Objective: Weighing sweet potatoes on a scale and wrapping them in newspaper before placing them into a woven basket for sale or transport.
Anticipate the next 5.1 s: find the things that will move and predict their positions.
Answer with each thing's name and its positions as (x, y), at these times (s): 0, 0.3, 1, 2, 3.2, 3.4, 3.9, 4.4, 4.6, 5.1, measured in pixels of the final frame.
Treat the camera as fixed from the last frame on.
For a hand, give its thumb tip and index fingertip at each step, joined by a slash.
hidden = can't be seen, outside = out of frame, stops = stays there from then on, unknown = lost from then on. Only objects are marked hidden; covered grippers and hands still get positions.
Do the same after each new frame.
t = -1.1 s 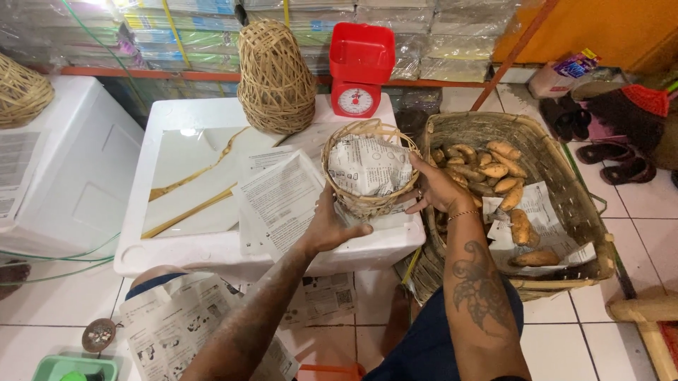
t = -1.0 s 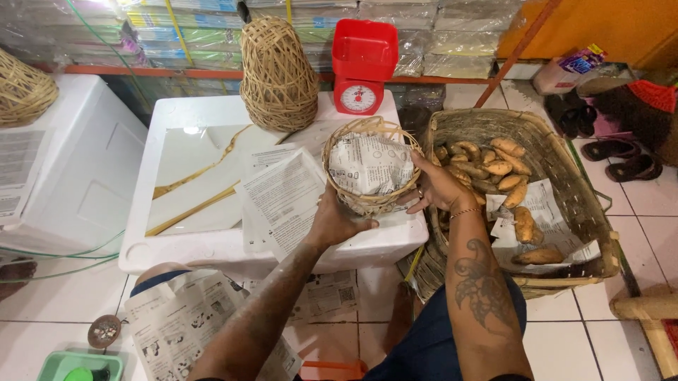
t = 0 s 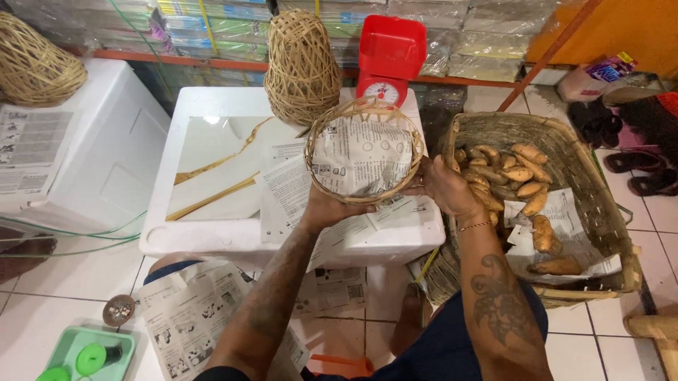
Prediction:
small woven basket with newspaper-wrapped contents: (364, 152) (337, 139) (194, 97) (217, 64) (220, 69) stops
left hand: (371, 208)/(355, 170) (353, 194)/(326, 158) (246, 121)/(179, 117) (254, 90)/(203, 85) (183, 60)/(165, 49) (179, 53)/(163, 51) (223, 41)/(215, 23) (232, 37)/(224, 35) (239, 47)/(230, 42) (244, 48)/(228, 35)
right hand: (439, 150)/(404, 146) (435, 151)/(390, 136) (557, 134)/(508, 101) (517, 133)/(484, 109) (509, 133)/(479, 110) (506, 134)/(479, 111) (486, 137)/(465, 115) (466, 141)/(449, 123) (460, 145)/(446, 126) (452, 149)/(438, 127)

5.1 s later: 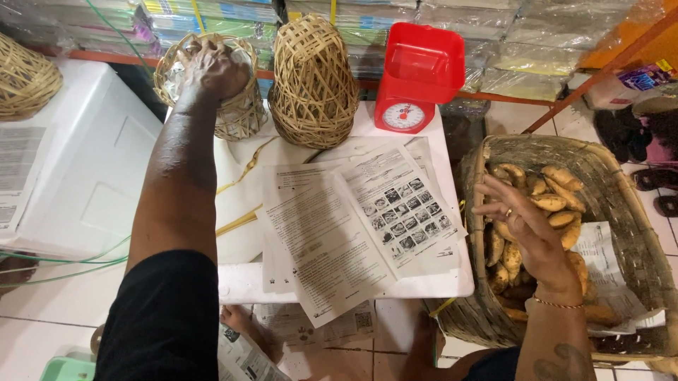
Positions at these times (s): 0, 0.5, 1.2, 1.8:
left hand: (247, 60)/(227, 42) (214, 40)/(215, 24) (187, 36)/(180, 24) (365, 306)/(355, 249)
right hand: (512, 219)/(487, 178) (508, 218)/(484, 177) (513, 210)/(486, 181) (493, 216)/(493, 204)

